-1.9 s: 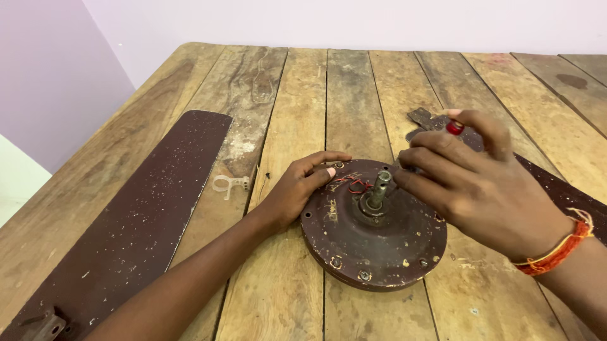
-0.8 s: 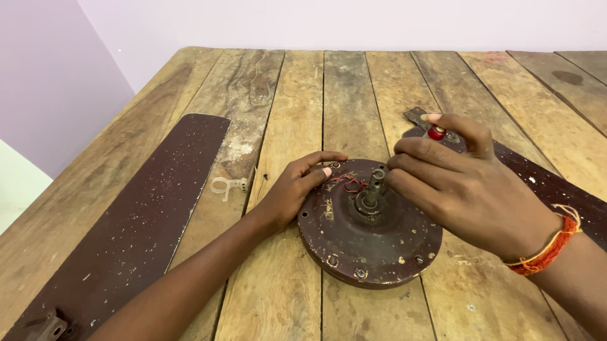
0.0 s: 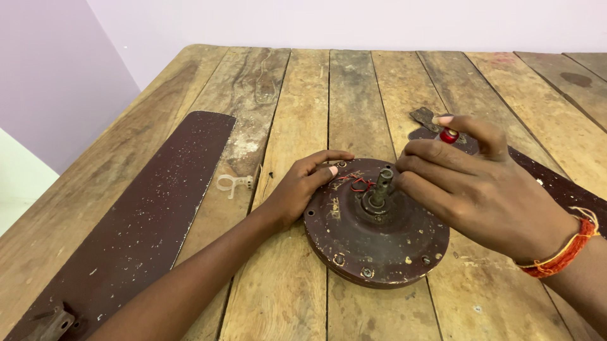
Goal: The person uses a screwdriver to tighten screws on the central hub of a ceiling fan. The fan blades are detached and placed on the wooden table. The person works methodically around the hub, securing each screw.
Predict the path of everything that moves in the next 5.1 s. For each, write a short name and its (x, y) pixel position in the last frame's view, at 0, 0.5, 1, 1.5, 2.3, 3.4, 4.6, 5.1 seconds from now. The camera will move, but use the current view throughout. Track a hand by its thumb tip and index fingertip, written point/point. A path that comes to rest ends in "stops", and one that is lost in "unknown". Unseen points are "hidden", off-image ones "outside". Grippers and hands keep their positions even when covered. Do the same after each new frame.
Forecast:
screwdriver with red-capped dark handle: (444, 141) (449, 142) (432, 216) (438, 222) (459, 196) (453, 206) (437, 199) (433, 198)
left hand: (336, 168)/(352, 158) (333, 171)/(351, 160) (332, 170)/(350, 160) (329, 167)/(344, 161) (323, 166)/(331, 169) (319, 167)/(327, 170) (321, 171)/(311, 182) (321, 176)/(344, 167)
right hand: (420, 195)/(401, 181) (422, 194)/(403, 180) (430, 216)/(422, 206) (430, 226)/(429, 215) (430, 202)/(449, 193) (430, 199)/(445, 188) (442, 200)/(443, 193) (438, 204)/(444, 196)

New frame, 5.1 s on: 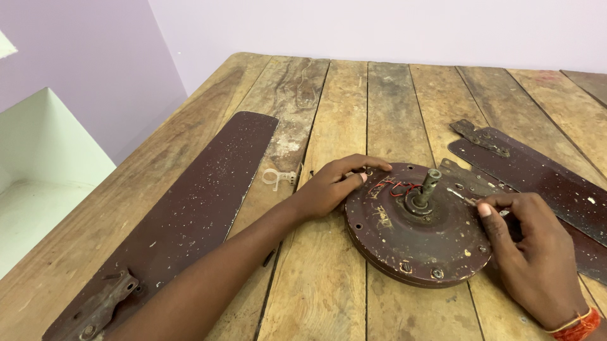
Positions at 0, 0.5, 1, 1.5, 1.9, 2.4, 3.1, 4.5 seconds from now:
screwdriver with red-capped dark handle: (478, 206) (480, 204) (494, 207) (510, 292) (511, 298) (514, 301) (497, 297) (496, 296)
left hand: (366, 176)/(389, 169) (366, 178)/(380, 174) (362, 166)/(358, 170) (374, 180)/(383, 176) (368, 183)/(373, 176) (368, 187)/(373, 176) (375, 184)/(409, 170) (367, 193)/(411, 172)
right hand: (484, 211)/(489, 205) (483, 214)/(489, 204) (494, 216)/(503, 208) (496, 286)/(498, 277) (499, 295)/(502, 293) (502, 302)/(504, 296) (508, 313)/(503, 299) (502, 306)/(513, 302)

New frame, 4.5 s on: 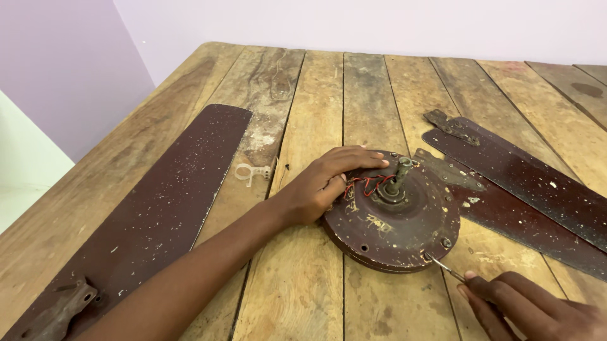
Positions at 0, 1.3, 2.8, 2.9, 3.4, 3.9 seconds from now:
screwdriver with red-capped dark handle: (467, 282) (481, 259) (488, 263) (485, 266) (485, 258) (479, 252)
left hand: (339, 187)/(382, 164) (349, 166)/(371, 161) (349, 167)/(368, 161) (349, 167)/(368, 161) (351, 164)/(367, 162) (352, 160)/(363, 159)
right hand: (473, 292)/(482, 287) (471, 264)/(475, 252) (480, 269)/(482, 258) (478, 273)/(478, 261) (484, 272)/(477, 261) (491, 265)/(479, 257)

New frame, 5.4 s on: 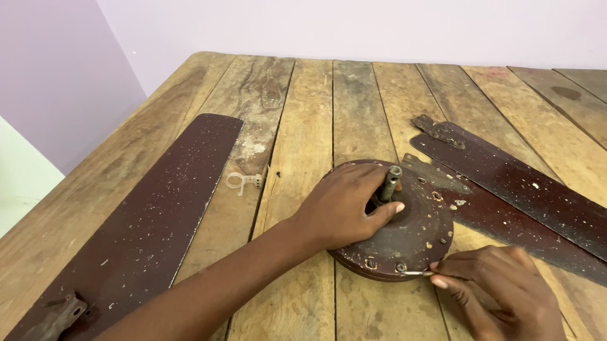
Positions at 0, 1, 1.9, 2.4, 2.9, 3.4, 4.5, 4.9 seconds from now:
screwdriver with red-capped dark handle: (436, 274) (438, 263) (436, 267) (435, 268) (437, 269) (426, 267) (419, 267) (433, 265)
left hand: (399, 207)/(388, 185) (399, 211)/(397, 185) (402, 212)/(384, 172) (398, 208)/(387, 170) (400, 203)/(384, 170) (401, 204)/(387, 171) (401, 204)/(384, 173) (400, 200)/(381, 174)
right hand: (440, 282)/(441, 270) (461, 270)/(452, 258) (456, 282)/(442, 262) (454, 282)/(447, 266) (458, 288)/(448, 270) (459, 274)/(433, 260) (452, 283)/(428, 256) (456, 278)/(444, 265)

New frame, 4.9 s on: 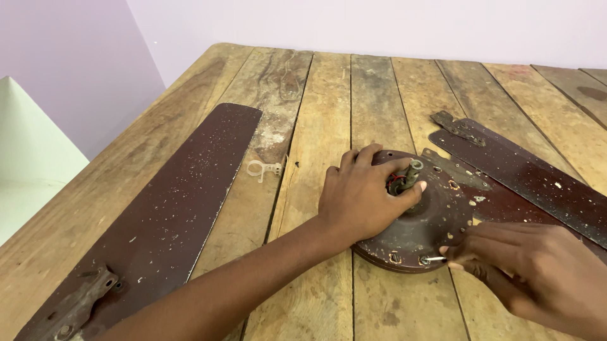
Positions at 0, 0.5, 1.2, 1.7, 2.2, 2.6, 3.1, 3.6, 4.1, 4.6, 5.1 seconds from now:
right hand: (473, 272)/(461, 259) (463, 272)/(459, 259) (464, 270)/(453, 259) (470, 271)/(468, 256) (474, 272)/(472, 258) (477, 268)/(460, 253) (476, 271)/(460, 259) (488, 267)/(464, 248) (473, 263)/(469, 256) (475, 265)/(467, 257) (477, 267)/(464, 258)

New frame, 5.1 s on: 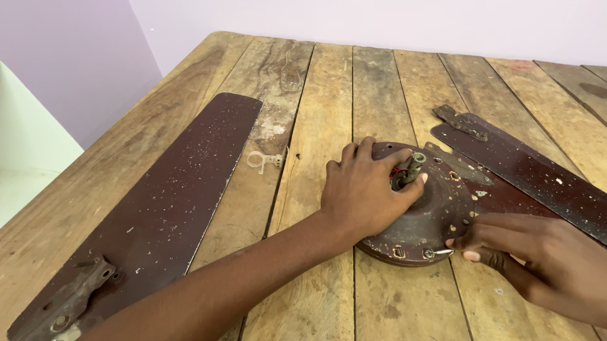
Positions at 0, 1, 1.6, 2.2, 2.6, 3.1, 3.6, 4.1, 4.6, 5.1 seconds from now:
left hand: (422, 183)/(403, 156) (421, 185)/(398, 149) stops
right hand: (478, 263)/(465, 254) (487, 272)/(455, 251) (478, 274)/(455, 257) (483, 270)/(460, 254) (480, 261)/(463, 245) (475, 265)/(458, 248) (479, 266)/(463, 250) (479, 267)/(456, 247) (479, 269)/(456, 248) (486, 271)/(462, 259)

